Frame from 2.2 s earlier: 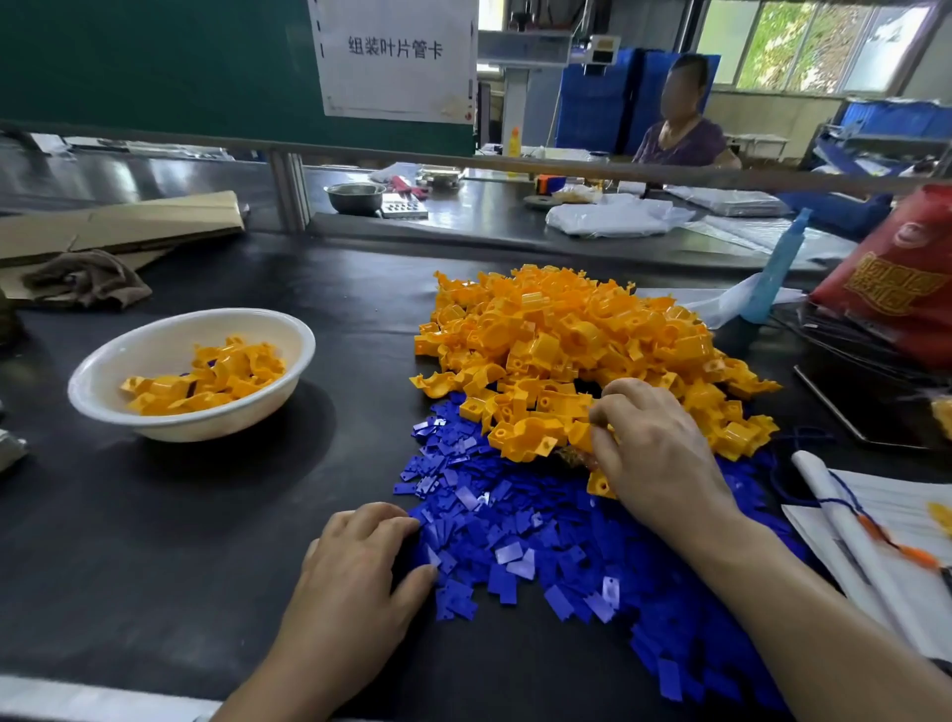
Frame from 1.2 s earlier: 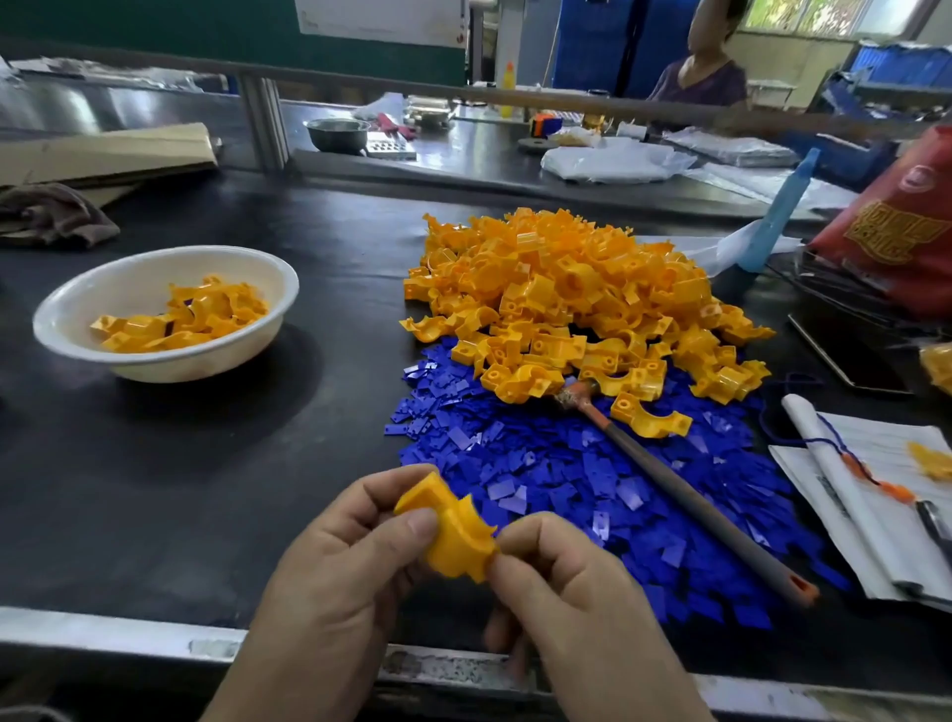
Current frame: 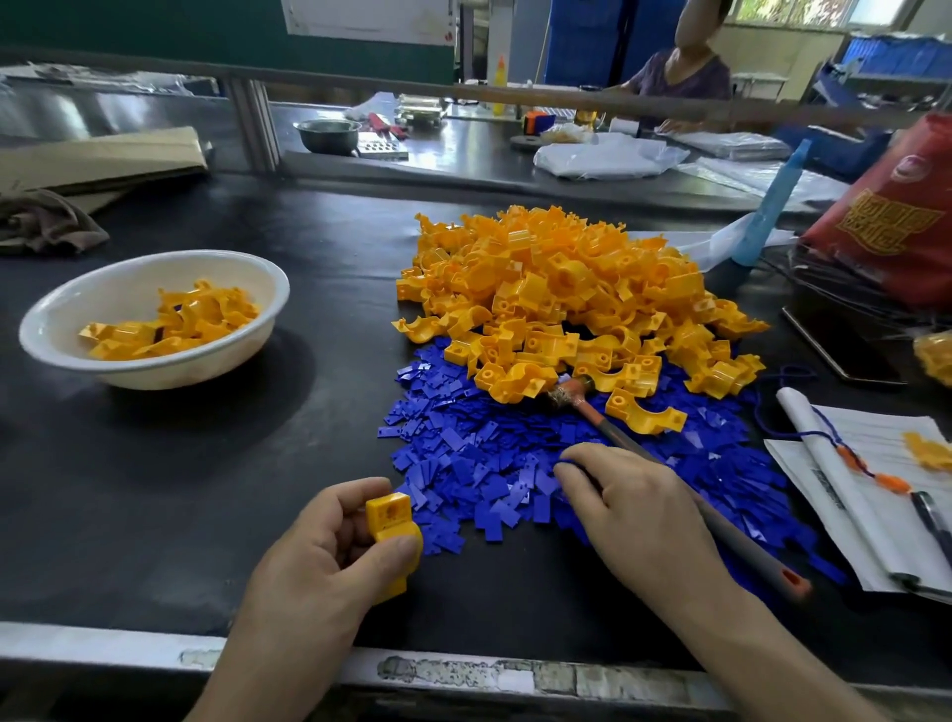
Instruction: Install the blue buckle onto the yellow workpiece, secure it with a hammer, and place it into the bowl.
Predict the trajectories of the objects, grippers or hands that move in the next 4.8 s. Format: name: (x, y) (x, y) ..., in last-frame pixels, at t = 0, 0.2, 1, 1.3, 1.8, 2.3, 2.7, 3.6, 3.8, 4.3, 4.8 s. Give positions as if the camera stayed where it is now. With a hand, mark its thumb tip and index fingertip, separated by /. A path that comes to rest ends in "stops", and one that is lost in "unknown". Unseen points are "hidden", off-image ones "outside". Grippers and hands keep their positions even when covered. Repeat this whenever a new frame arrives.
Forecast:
small hammer with grey and orange handle: (669, 476) (669, 476) (669, 476) (669, 476) (669, 476) (655, 473) (597, 430) (335, 491) (339, 508) (587, 474) (647, 485)
yellow plastic clamp: (394, 539) (434, 541) (485, 573) (485, 583) (468, 589) (340, 515) (327, 500) (330, 498) (331, 501) (303, 439) (205, 302)
small blue buckle: (570, 467) (548, 480) (493, 528) (488, 535) (474, 537) (352, 498) (344, 482) (345, 481) (347, 485) (302, 429) (254, 369)
left hand: (413, 554)/(398, 488) (462, 546)/(435, 483) (488, 548)/(497, 501) (473, 541)/(498, 505) (457, 533)/(487, 504) (343, 480)/(335, 465) (351, 506)/(324, 475) (353, 513)/(324, 484) (351, 519)/(323, 489) (305, 439)/(305, 444) (204, 288)/(253, 316)
right hand: (562, 463)/(556, 477) (562, 464)/(566, 529) (492, 530)/(528, 570) (501, 536)/(476, 490) (478, 530)/(467, 502) (638, 476)/(641, 441) (620, 457)/(591, 445) (437, 510)/(421, 450) (429, 533)/(412, 461) (642, 567)/(628, 490) (635, 451)/(643, 404)

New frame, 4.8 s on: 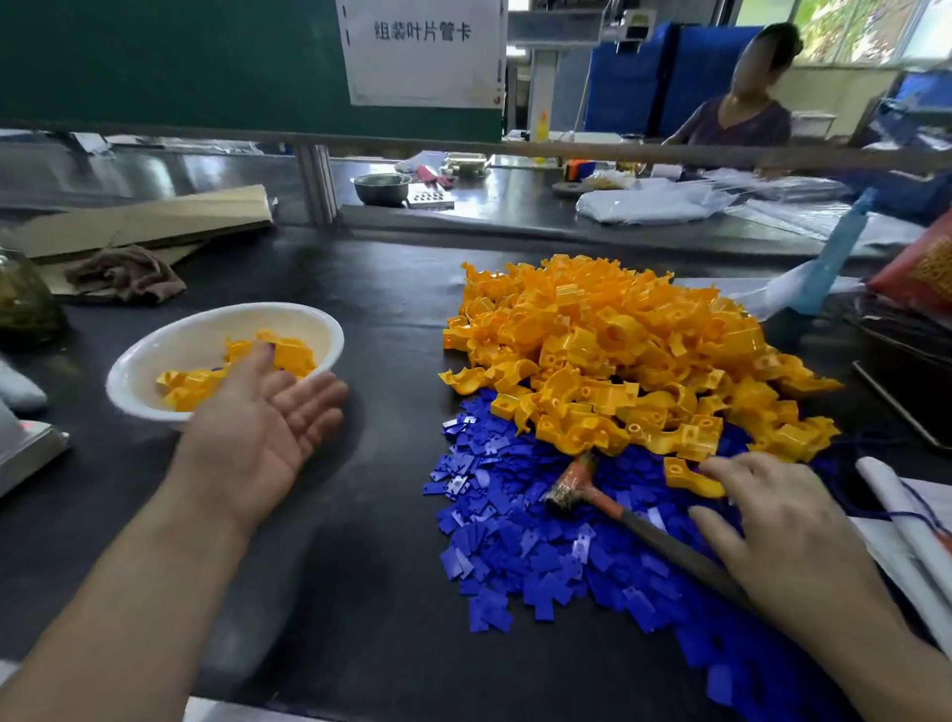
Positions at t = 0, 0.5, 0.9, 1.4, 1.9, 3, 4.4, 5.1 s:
yellow plastic clamp: (693, 479) (717, 457) (572, 564) (553, 557) (489, 604) (518, 636) (502, 684) (380, 587)
small blue buckle: (308, 418) (264, 360) stops
small blue buckle: hidden hidden hidden hidden hidden (534, 600) (513, 617) (396, 562)
left hand: (269, 349)/(310, 372) (400, 545)/(407, 519) (535, 561)/(538, 515) (554, 596)/(548, 562) (491, 587)/(489, 552) (544, 647)/(523, 576) (509, 646)/(521, 618) (386, 547)/(403, 547)
right hand: (696, 525)/(703, 473) (685, 463)/(681, 438) (591, 545)/(556, 530) (572, 559)/(527, 545) (570, 577)/(575, 523) (546, 614)/(534, 606) (516, 626)/(506, 607) (669, 569)/(675, 506)

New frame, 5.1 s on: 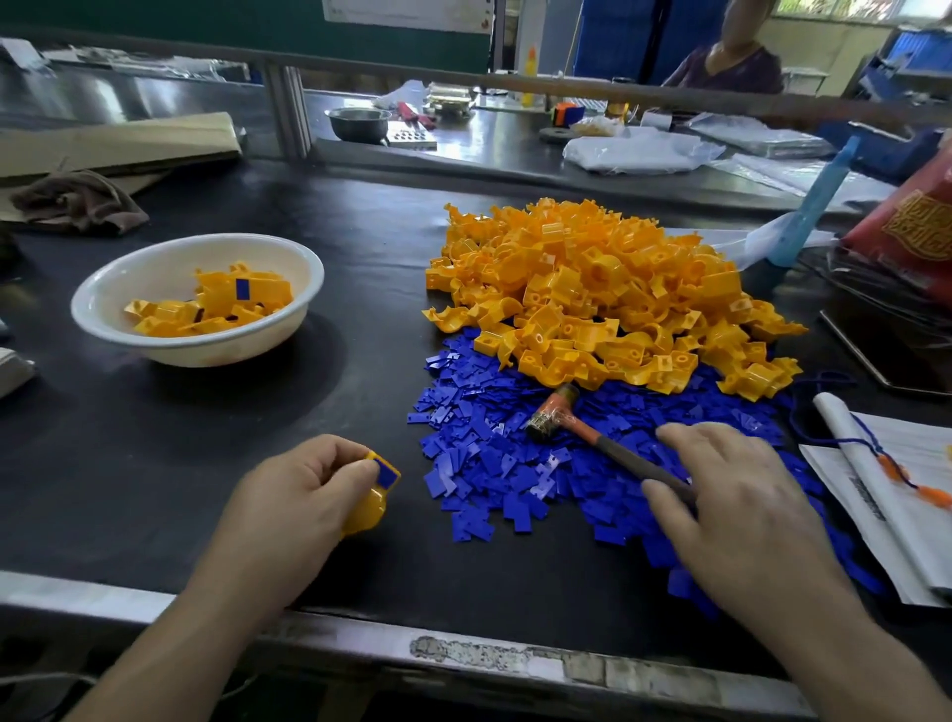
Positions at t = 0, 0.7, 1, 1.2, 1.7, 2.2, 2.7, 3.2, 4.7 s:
small hammer with grey and orange handle: (665, 479) (652, 461) (547, 420) (478, 484) (452, 501) (441, 494) (534, 512) (651, 471) (672, 481)
yellow plastic clamp: (369, 497) (361, 477) (365, 477) (364, 475) (366, 476) (366, 474) (370, 471) (366, 453) hidden
small blue buckle: (384, 475) (381, 460) (383, 460) (381, 460) (380, 457) (380, 460) (388, 462) (371, 440) hidden
left hand: (374, 462)/(390, 461) (383, 491)/(357, 461) (380, 499)/(353, 470) (379, 497)/(351, 475) (380, 505)/(351, 475) (381, 491)/(354, 462) (384, 511)/(374, 462) (377, 449)/(368, 436) (449, 499)/(437, 432)
right hand: (641, 480)/(649, 427) (662, 492)/(669, 478) (574, 456)/(555, 457) (515, 507)/(495, 452) (491, 511)/(472, 446) (479, 515)/(456, 450) (571, 594)/(557, 515) (660, 524)/(663, 480) (580, 337)/(582, 317)

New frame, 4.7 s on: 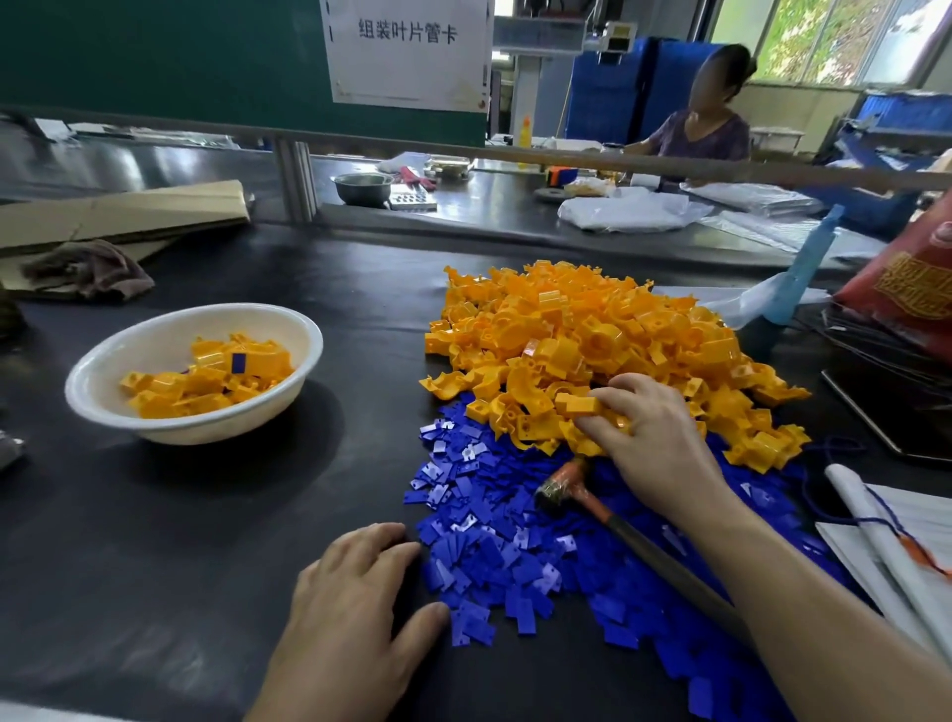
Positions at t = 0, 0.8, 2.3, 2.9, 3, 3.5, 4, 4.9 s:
yellow plastic clamp: (592, 408) (482, 625) (443, 635) (496, 632) (500, 639) (496, 691) (499, 707) (356, 610)
small blue buckle: hidden hidden (582, 579) (528, 607) (512, 620) (502, 630) (508, 643) (372, 585)
left hand: (446, 604)/(434, 517) (499, 670)/(493, 601) (452, 660)/(446, 582) (504, 666)/(491, 587) (517, 678)/(503, 595) (496, 656)/(506, 611) (502, 671)/(505, 633) (361, 570)/(373, 568)
right hand: (581, 413)/(582, 390) (526, 634)/(530, 548) (581, 573)/(564, 567) (535, 613)/(523, 601) (519, 625)/(507, 620) (503, 643)/(493, 605) (510, 664)/(498, 626) (674, 612)/(687, 554)

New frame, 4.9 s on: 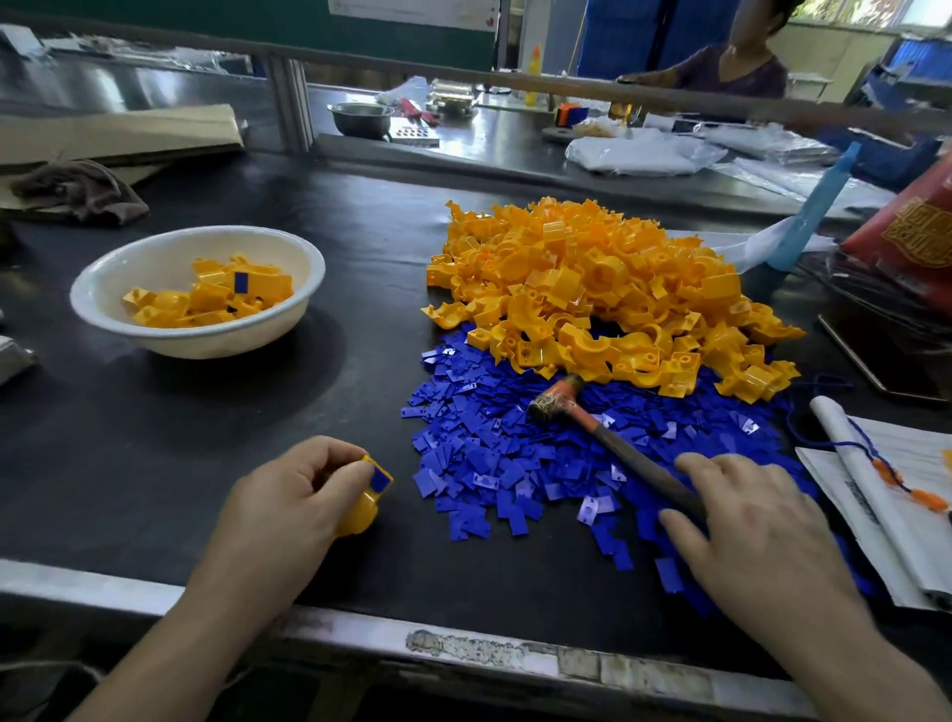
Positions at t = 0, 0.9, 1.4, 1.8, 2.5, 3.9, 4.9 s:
small hammer with grey and orange handle: (666, 485) (557, 454) (473, 490) (477, 454) (536, 481) (696, 494) (696, 494)
yellow plastic clamp: (363, 499) (363, 473) (371, 466) (371, 465) (371, 465) hidden hidden
small blue buckle: (378, 478) (381, 451) (385, 447) (385, 448) (384, 448) hidden hidden
left hand: (367, 465)/(379, 463) (385, 494)/(356, 471) (378, 503)/(351, 468) (377, 501)/(348, 470) (376, 500)/(349, 467) (444, 461)/(419, 502) (454, 491)/(428, 432)
right hand: (656, 514)/(673, 466) (585, 511)/(542, 480) (525, 533)/(488, 458) (519, 515)/(482, 427) (550, 523)/(535, 456) (566, 304)/(608, 243) (642, 388)/(619, 382)

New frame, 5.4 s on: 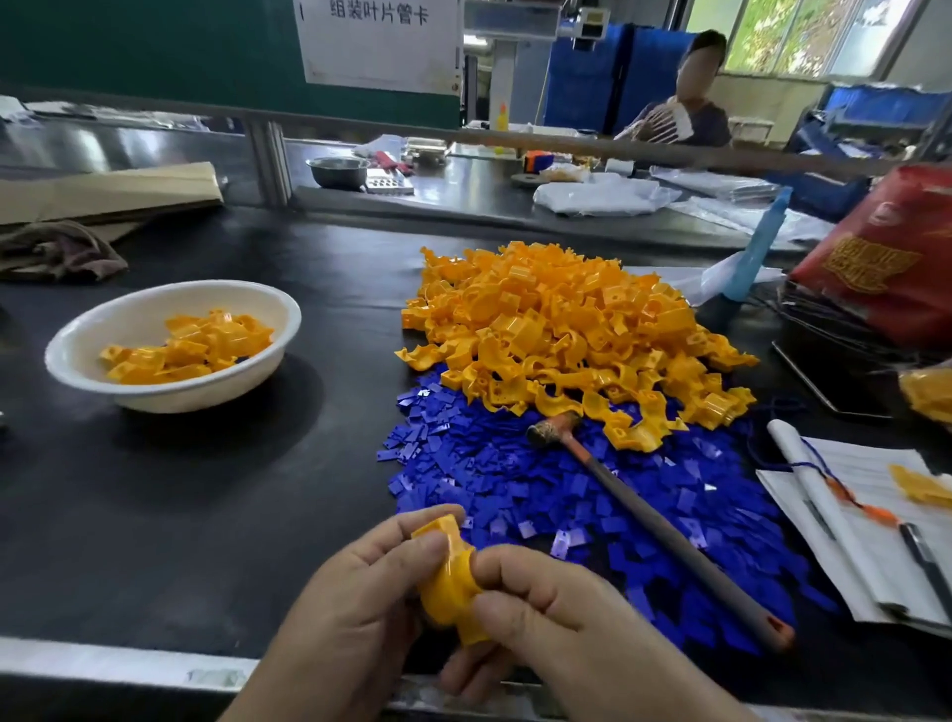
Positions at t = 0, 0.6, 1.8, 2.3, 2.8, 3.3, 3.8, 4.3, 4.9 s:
small hammer with grey and orange handle: (659, 525) (659, 525) (659, 525) (659, 525) (659, 525) (659, 525) (636, 510) (568, 468) (450, 559)
yellow plastic clamp: (451, 581) (403, 567) (461, 548) (474, 588) (475, 606) (441, 590) (328, 546) (358, 527) (355, 530)
small blue buckle: hidden hidden (543, 500) (488, 544) (489, 559) (458, 548) (354, 535) (373, 513) (369, 509)
left hand: (467, 575)/(473, 525) (434, 576)/(418, 528) (473, 562)/(463, 513) (480, 559)/(486, 525) (482, 572)/(486, 539) (447, 544)/(449, 527) (362, 555)/(319, 492) (385, 533)/(352, 510) (386, 537)/(352, 515)
right hand: (463, 595)/(430, 588) (517, 522)/(528, 468) (549, 503)/(535, 481) (483, 557)/(482, 536) (490, 574)/(475, 538) (483, 559)/(474, 506) (611, 513)/(620, 470) (596, 500)/(562, 443) (486, 587)/(463, 511)

